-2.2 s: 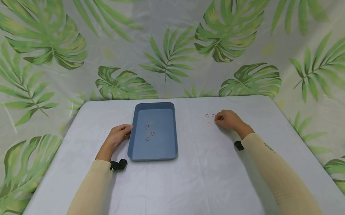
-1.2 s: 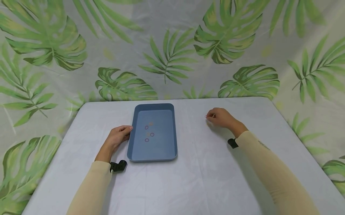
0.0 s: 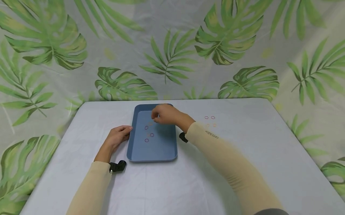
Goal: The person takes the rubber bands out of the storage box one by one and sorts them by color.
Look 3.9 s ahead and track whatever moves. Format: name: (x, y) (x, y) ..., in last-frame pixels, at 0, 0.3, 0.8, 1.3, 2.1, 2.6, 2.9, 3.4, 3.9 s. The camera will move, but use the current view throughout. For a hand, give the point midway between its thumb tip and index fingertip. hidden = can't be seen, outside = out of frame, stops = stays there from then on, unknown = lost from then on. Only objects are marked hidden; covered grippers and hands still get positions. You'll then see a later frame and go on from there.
red rubber band: (152, 135) (152, 135) (152, 135) (152, 134) (153, 134) (149, 126) (160, 120) (189, 111) (207, 114)
right hand: (156, 119) (153, 123) (154, 129) (154, 133) (157, 132) (152, 125) (162, 119) (191, 110) (209, 112)

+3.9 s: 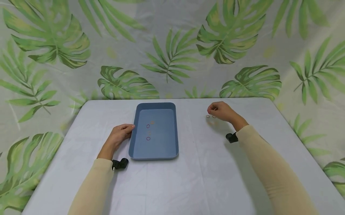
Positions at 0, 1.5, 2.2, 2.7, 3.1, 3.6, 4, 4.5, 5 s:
red rubber band: (209, 113) (221, 116) stops
right hand: (210, 111) (223, 115) (220, 109) (199, 104) (186, 106) (167, 109) (158, 112) (154, 116) (156, 120)

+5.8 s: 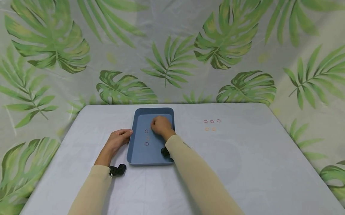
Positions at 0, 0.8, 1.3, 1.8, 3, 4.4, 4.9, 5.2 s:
orange rubber band: (151, 127) (152, 119) (173, 112) (211, 116) (221, 128) hidden hidden (219, 127)
right hand: (156, 126) (154, 118) (175, 111) (212, 115) (222, 126) (204, 118) (172, 115) (155, 119)

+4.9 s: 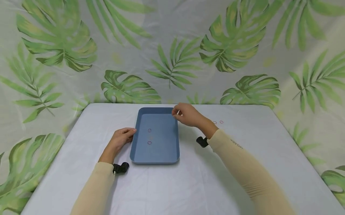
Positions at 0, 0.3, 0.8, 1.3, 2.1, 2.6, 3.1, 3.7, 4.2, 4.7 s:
orange rubber band: (150, 137) (150, 137) (150, 137) (150, 137) (150, 136) (151, 130) (156, 123) (182, 117) (209, 118) (228, 124)
right hand: (175, 116) (159, 119) (152, 128) (154, 133) (154, 134) (154, 129) (158, 122) (184, 116) (211, 117) (229, 122)

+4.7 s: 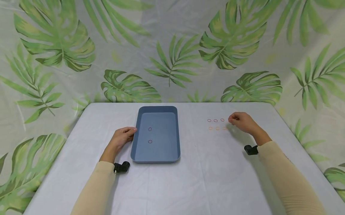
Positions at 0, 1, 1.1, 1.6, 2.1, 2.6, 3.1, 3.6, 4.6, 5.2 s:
right hand: (230, 120) (231, 126) (231, 127) (231, 126) (223, 119) (204, 115) (182, 117) (161, 121) (152, 135) (152, 140)

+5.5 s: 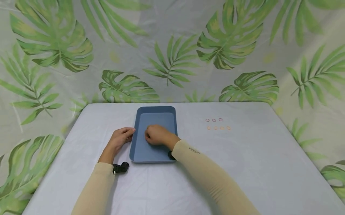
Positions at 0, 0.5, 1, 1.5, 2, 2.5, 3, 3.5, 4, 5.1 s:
red rubber band: (148, 141) (146, 136) (155, 125) (187, 114) (213, 111) (225, 116) (228, 119) stops
right hand: (151, 139) (149, 135) (158, 124) (189, 113) (214, 110) (226, 115) (230, 118) (227, 118) (227, 116) (172, 110)

